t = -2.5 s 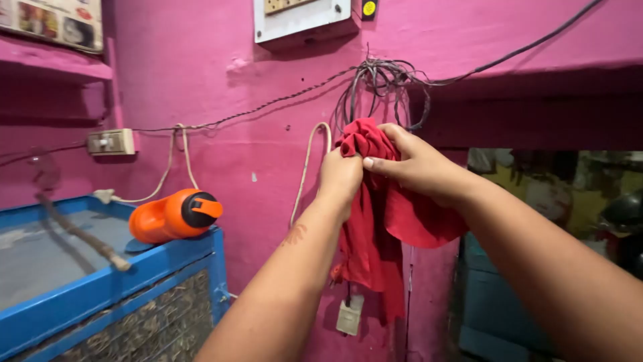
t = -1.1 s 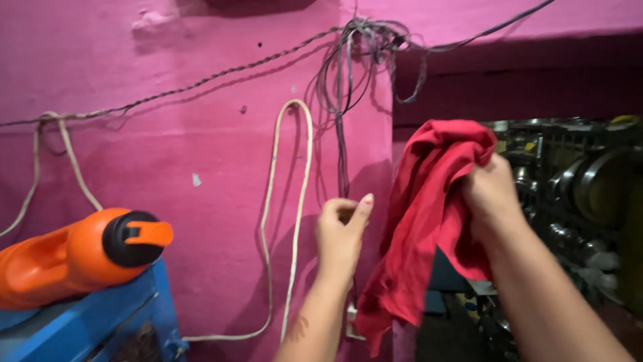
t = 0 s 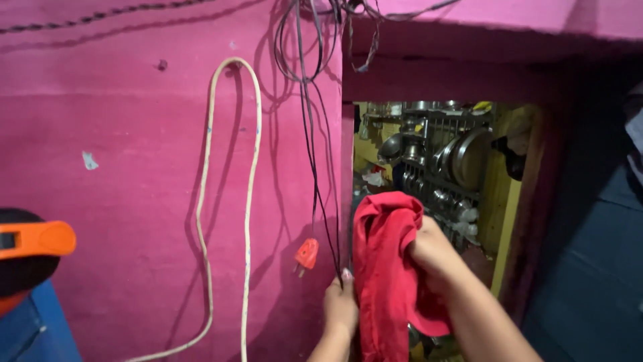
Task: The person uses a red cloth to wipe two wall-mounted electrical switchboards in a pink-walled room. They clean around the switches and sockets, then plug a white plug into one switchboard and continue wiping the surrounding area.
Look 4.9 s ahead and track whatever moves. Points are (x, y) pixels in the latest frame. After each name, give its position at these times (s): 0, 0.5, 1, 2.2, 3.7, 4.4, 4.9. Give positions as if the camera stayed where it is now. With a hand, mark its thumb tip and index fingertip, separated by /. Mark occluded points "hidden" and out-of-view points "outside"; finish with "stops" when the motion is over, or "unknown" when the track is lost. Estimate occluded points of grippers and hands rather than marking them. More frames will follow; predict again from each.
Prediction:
red cloth: (390, 271) (453, 279) (501, 258) (421, 248) (365, 185) (370, 241) (365, 228)
white charger plug with black cable: hidden hidden (380, 215) (385, 208) hidden (330, 201) (329, 180)
left hand: (346, 271)/(352, 277) (386, 262)/(409, 279) (335, 178)/(381, 188) (357, 196)/(387, 174) (342, 193)/(352, 184) (326, 194)/(329, 202) (322, 189)/(352, 182)
right hand: (388, 227)/(379, 223) (459, 228)/(450, 226) (521, 193)/(510, 187) (374, 192)/(392, 158) (369, 204)/(389, 159) (356, 222)/(369, 186) (365, 217)/(374, 183)

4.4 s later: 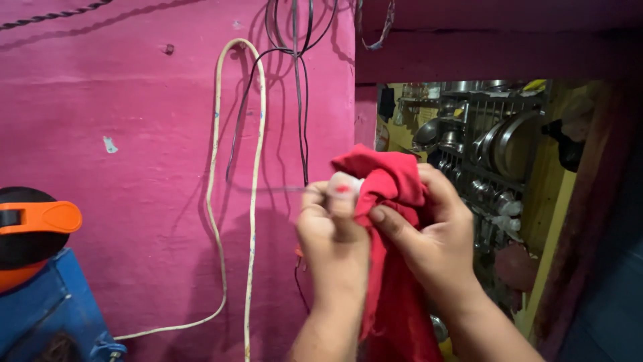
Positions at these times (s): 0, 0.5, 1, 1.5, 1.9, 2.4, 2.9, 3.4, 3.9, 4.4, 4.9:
red cloth: (390, 231) (383, 217) (366, 207) (358, 217) (354, 215) (346, 208) (366, 185) (361, 186) (395, 177) (395, 168) (348, 166)
white charger plug with black cable: (347, 189) (345, 167) (338, 164) (325, 163) (325, 145) (314, 145) (328, 164) (336, 189) (377, 203) (357, 165) (329, 202)
left hand: (343, 182)/(346, 189) (338, 176)/(371, 169) (331, 179)/(357, 162) (305, 179)/(336, 162) (303, 150)/(341, 147) (286, 156)/(329, 144) (318, 177)/(347, 163) (326, 187)/(345, 181) (367, 196)/(365, 172) (392, 184)/(336, 160) (360, 198)/(325, 158)
right hand: (375, 211)/(389, 173) (384, 205)/(394, 170) (355, 217)/(365, 178) (358, 232)/(356, 200) (357, 229)/(357, 192) (337, 211)/(347, 181) (351, 176)/(364, 164) (350, 166)/(357, 144) (380, 159)/(389, 135) (383, 185)/(388, 177) (353, 160)/(360, 141)

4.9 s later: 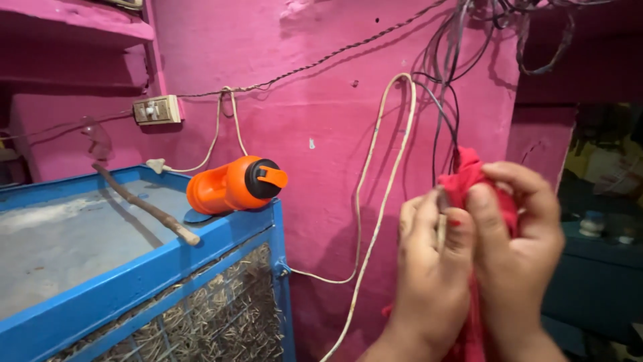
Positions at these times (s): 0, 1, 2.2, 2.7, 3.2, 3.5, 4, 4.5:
red cloth: (472, 196) (396, 267) (395, 160) (405, 58) (440, 6) outside (443, 9) (469, 0)
white charger plug with black cable: (441, 219) (380, 204) (337, 146) (369, 111) (373, 30) (375, 1) outside outside
left hand: (461, 220)/(450, 186) (343, 180)/(374, 165) (350, 134)/(340, 113) (354, 70)/(380, 82) (387, 30)/outside outside outside outside
right hand: (476, 191)/(489, 176) (381, 279)/(402, 267) (399, 154)/(403, 126) (377, 78)/(395, 26) outside outside outside outside

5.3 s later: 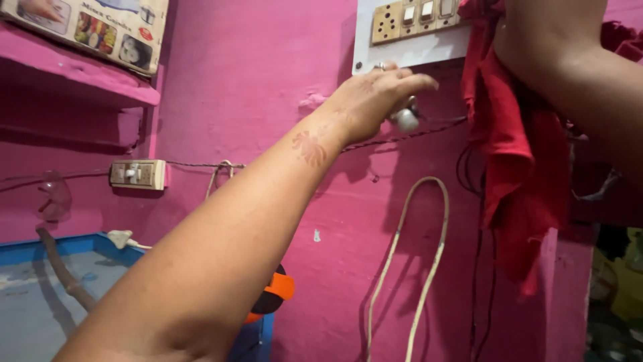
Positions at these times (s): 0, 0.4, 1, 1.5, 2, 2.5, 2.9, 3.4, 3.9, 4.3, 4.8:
red cloth: (517, 156) (501, 147) (454, 131) (471, 165) (449, 165) (479, 158) (434, 130) (416, 124) (469, 141) (452, 148) (484, 140)
white charger plug with black cable: (404, 116) (392, 98) (377, 71) (368, 79) (361, 63) (354, 62) (341, 62) (328, 48) (329, 50) (335, 51) (343, 45)
left hand: (395, 108)/(428, 93) (389, 83)/(406, 79) (365, 66)/(378, 48) (356, 67)/(367, 56) (350, 72)/(370, 41) (378, 86)/(362, 40) (362, 77)/(350, 49) (332, 68)/(338, 51) (335, 83)/(341, 49) (333, 66)/(345, 40) (356, 56)/(355, 28)
right hand: (512, 18)/(517, 8) (470, 7)/(469, 20) (421, 45)/outside (438, 59)/(408, 58) (444, 67)/(446, 36) (449, 66)/(450, 32) (410, 5)/outside (358, 55)/(357, 47) (394, 102)/(372, 103) (385, 95)/(371, 94) (460, 51)/(445, 48)

